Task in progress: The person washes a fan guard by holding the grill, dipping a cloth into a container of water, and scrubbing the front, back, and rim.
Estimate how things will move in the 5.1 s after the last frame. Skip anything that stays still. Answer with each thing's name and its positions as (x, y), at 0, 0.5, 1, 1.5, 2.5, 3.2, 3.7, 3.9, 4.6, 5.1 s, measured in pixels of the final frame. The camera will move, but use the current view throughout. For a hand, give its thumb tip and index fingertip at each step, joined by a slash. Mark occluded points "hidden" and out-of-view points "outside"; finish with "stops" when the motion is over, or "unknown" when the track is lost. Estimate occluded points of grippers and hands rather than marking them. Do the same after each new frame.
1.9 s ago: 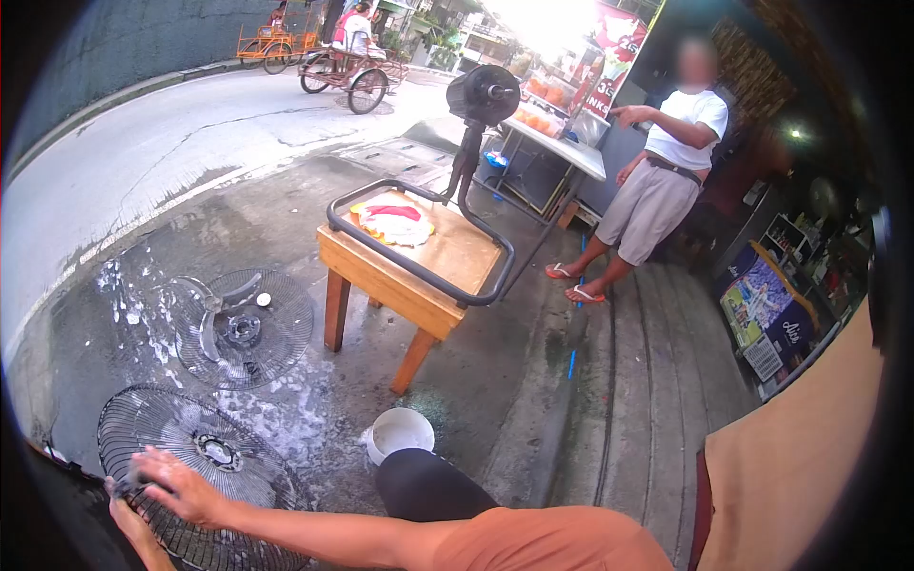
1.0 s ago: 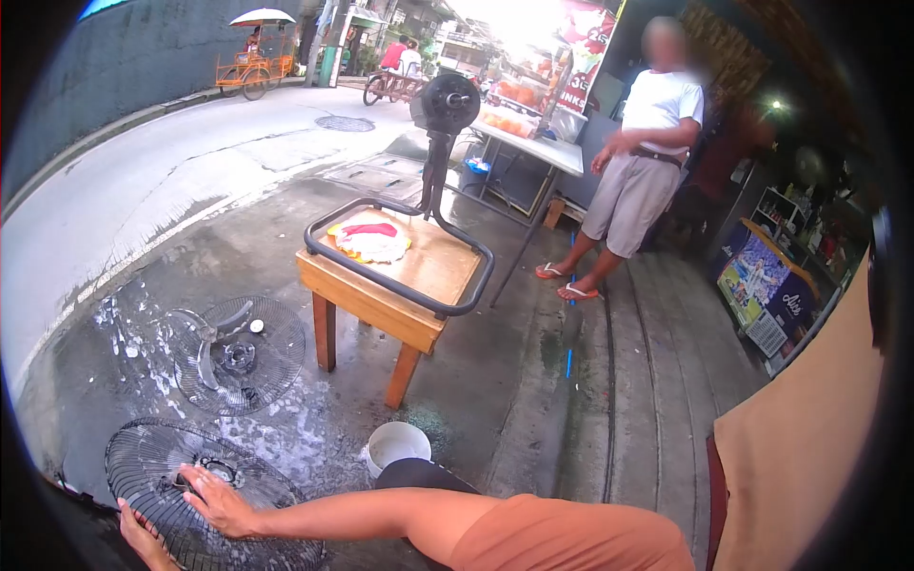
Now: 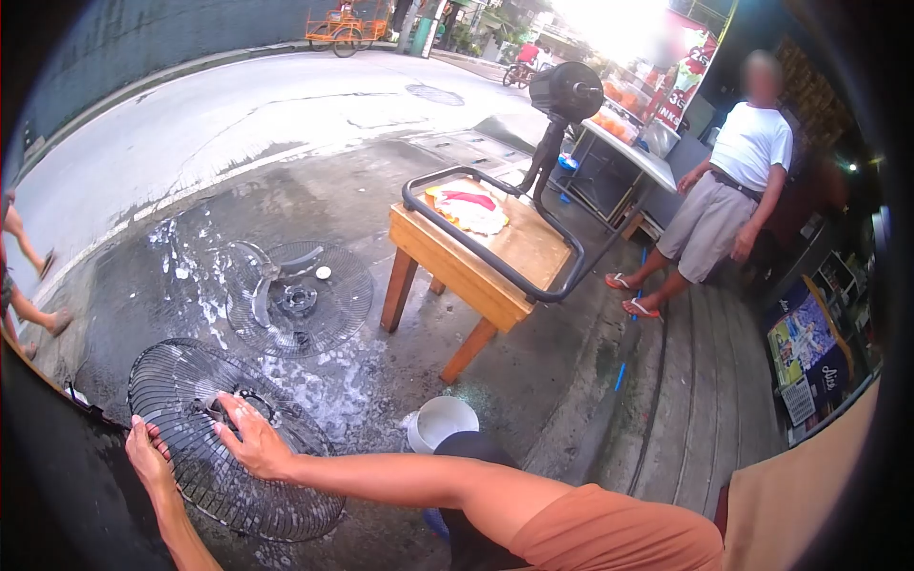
black wire fan guard: (236, 440) (234, 442) (223, 447) (233, 446) (227, 445) (212, 452) (215, 448) (217, 451) (224, 447) (214, 446)
gray scrubbing cloth: (223, 411) (224, 415) (217, 418) (220, 412) (214, 417) (218, 412) (188, 428) (254, 406) (395, 386) (439, 421)
left hand: (128, 413)/(147, 429) (128, 415)/(146, 430) (135, 420)/(155, 433) (136, 416)/(156, 430) (132, 415)/(161, 420) (115, 426)/(142, 397) (137, 412)/(152, 401) (161, 414)/(158, 419) (182, 406)/(160, 407) (174, 410)/(168, 416)
right hand: (220, 427)/(224, 393) (218, 427)/(222, 396) (216, 430)/(220, 399) (219, 429)/(225, 398) (216, 433)/(212, 398) (220, 430)/(220, 397) (208, 446)/(199, 409) (256, 418)/(257, 403) (401, 393)/(405, 383) (411, 450)/(412, 438)

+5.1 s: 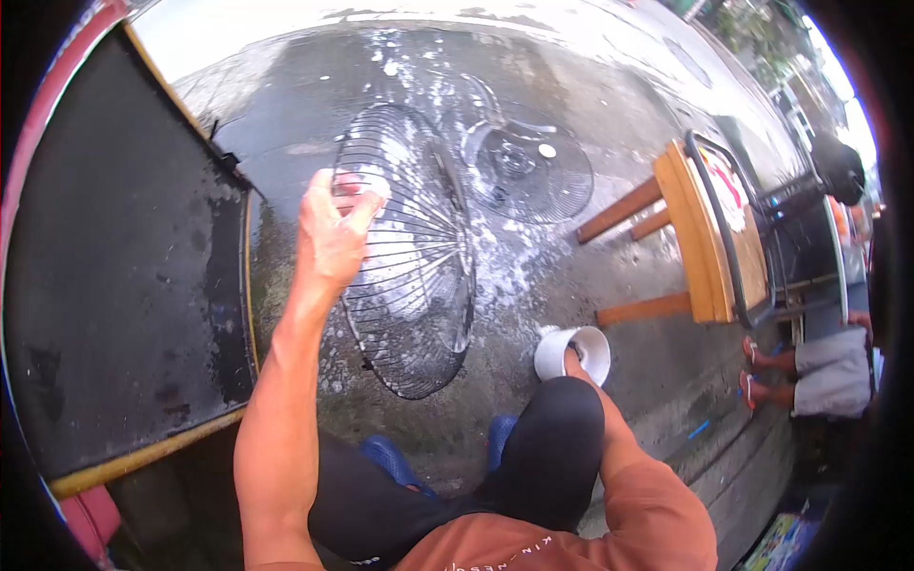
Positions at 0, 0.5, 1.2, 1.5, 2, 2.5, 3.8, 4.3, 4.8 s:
black wire fan guard: (406, 250) (405, 245) (368, 256) (377, 254) (374, 254) (376, 254) (385, 266) (384, 269) (376, 269)
gray scrubbing cloth: (574, 351) (603, 281) (405, 214) (326, 215) (423, 223) (316, 245) (315, 234) (287, 231) (427, 246)
left hand: (384, 185)/(361, 189) (336, 151)/(382, 150) (277, 178)/(326, 164) (286, 172)/(328, 171) (284, 178)/(302, 220) (271, 182)/(292, 207) (285, 185)/(300, 207) (278, 194)/(295, 219) (279, 199)/(290, 224)
right hand: (533, 360)/(538, 350) (626, 288)/(611, 287) (410, 211)/(400, 188) (340, 217)/(348, 175) (426, 232)/(433, 211) (318, 268)/(325, 212) (324, 265)/(326, 217) (298, 263)/(306, 212) (421, 249)/(424, 254)

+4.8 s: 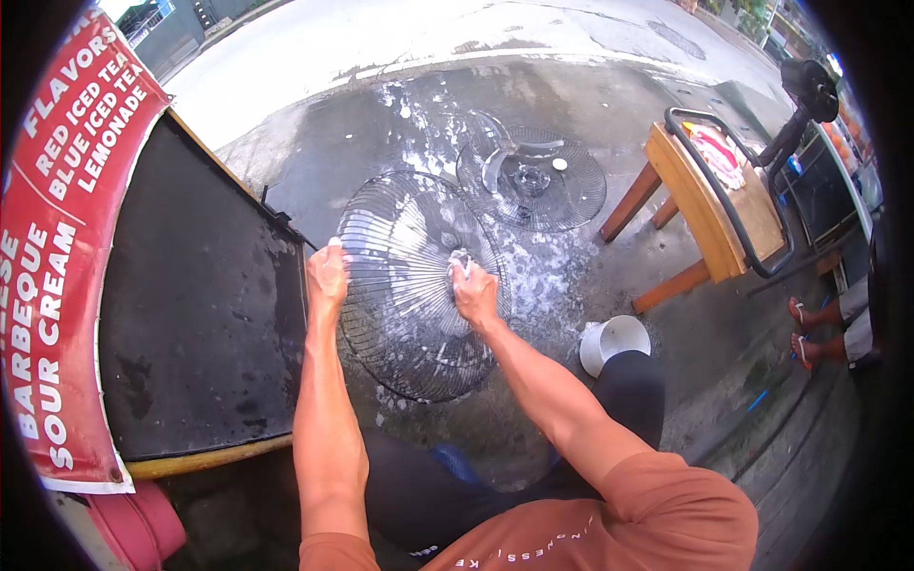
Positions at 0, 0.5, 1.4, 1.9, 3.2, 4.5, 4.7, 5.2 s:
gray scrubbing cloth: (460, 263) (461, 244) (368, 244) (467, 248) (439, 239) (347, 236) (357, 271) (398, 327)
left hand: (334, 239)/(345, 259) (347, 234)/(360, 251) (341, 238)/(356, 253) (342, 237)/(353, 257) (338, 236)/(353, 257) (327, 234)/(358, 230) (324, 241)/(360, 241) (344, 243)/(357, 256)
right hand: (455, 265)/(460, 270) (455, 245)/(463, 252) (370, 245)/(378, 220) (470, 255)/(472, 246) (435, 238)/(445, 221) (361, 249)/(356, 223) (365, 293)/(356, 266) (413, 346)/(412, 320)

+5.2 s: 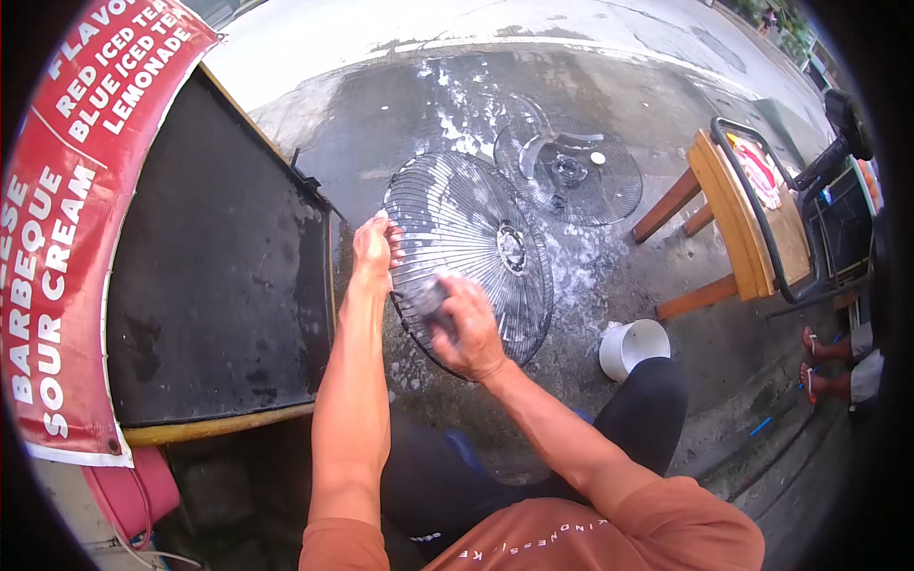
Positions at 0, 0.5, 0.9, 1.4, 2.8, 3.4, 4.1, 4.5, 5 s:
gray scrubbing cloth: (431, 304) (517, 227) (496, 209) (456, 215) (399, 229) (510, 227) stops
left hand: (381, 212)/(393, 226) (390, 200)/(408, 206) (381, 202)/(401, 214) (370, 198)/(391, 220) (364, 202)/(393, 209) (393, 203)/(396, 217) (393, 201)/(394, 218) (375, 198)/(374, 214) (372, 197)/(373, 214)
right hand: (445, 325)/(448, 298) (515, 223)/(525, 222) (492, 214)/(495, 218) (459, 226)/(463, 204) (405, 236)/(410, 208) (510, 220)/(519, 229) (511, 197)/(503, 217) (516, 183)/(498, 200) (518, 187)/(504, 200)

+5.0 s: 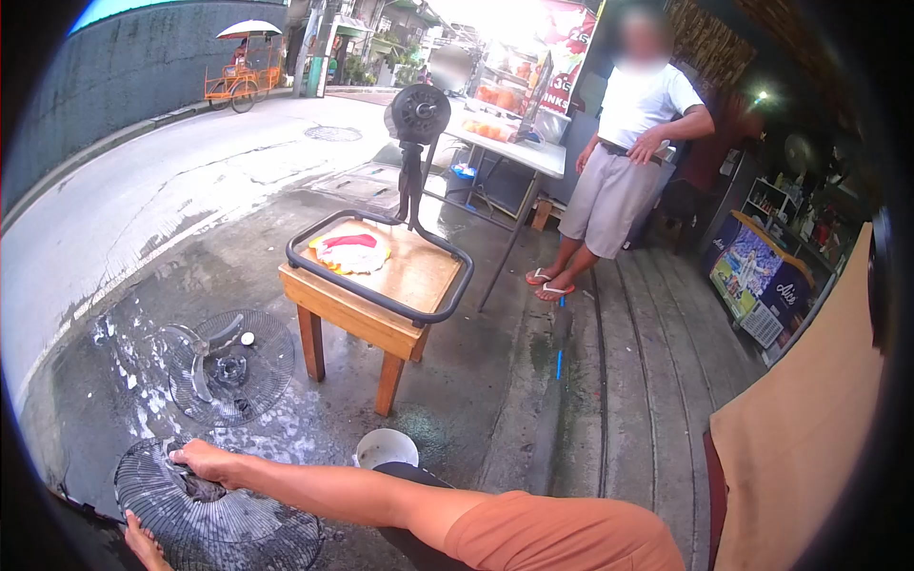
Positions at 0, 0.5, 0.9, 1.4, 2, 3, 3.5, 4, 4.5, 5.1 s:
gray scrubbing cloth: (197, 480) (199, 480) (201, 481) (191, 483) (192, 473) (179, 442) (381, 449) (375, 461) (369, 467) (341, 438)
right hand: (171, 454)/(177, 465) (174, 456)/(179, 470) (174, 458)/(180, 469) (165, 465)/(171, 455) (176, 447)/(180, 455) (166, 444)/(169, 441) (390, 453)/(385, 448) (388, 470)/(387, 464) (378, 473)/(380, 469) (326, 438)/(335, 426)

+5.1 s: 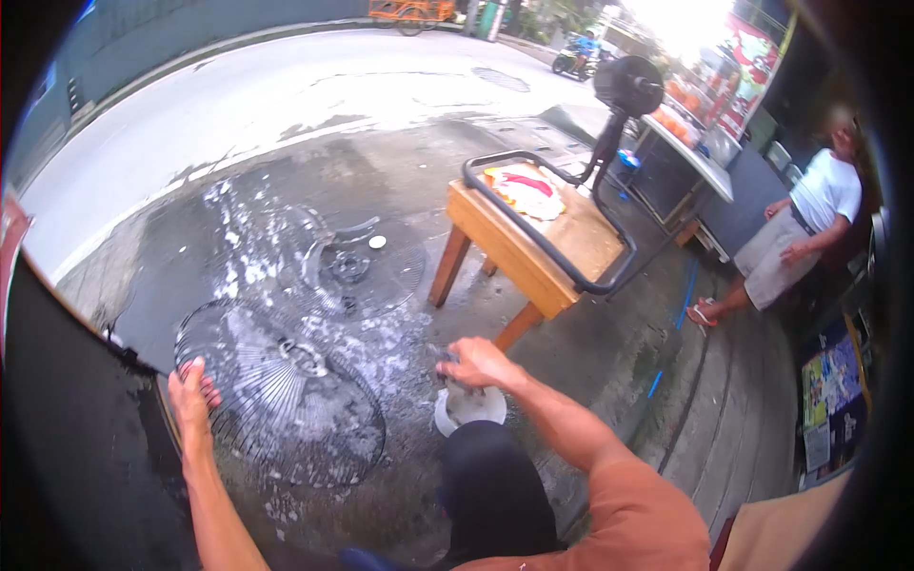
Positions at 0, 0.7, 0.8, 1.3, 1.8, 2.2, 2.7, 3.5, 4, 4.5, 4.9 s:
black wire fan guard: (280, 393) (258, 403) stops
gray scrubbing cloth: (454, 371) (195, 369) (201, 370) (186, 374) (250, 374) (273, 369) (267, 357) (255, 335) (339, 363) (225, 381) (327, 406)
left hand: (196, 358)/(194, 364) (154, 371)/(188, 352) (155, 371)/(187, 354) (166, 368)/(192, 354) (199, 369)/(177, 392) (202, 375)/(173, 394) (206, 371)/(176, 387) (207, 367)/(174, 381) (206, 365)/(177, 380) (207, 367)/(176, 383) (204, 370)/(175, 387)
right hand: (440, 366)/(452, 357) (192, 402)/(191, 365) (200, 385)/(200, 351) (181, 404)/(180, 365) (251, 390)/(262, 362) (268, 386)/(287, 360) (265, 368)/(275, 351) (258, 348)/(262, 325) (338, 372)/(347, 363) (232, 396)/(234, 360) (326, 411)/(328, 391)

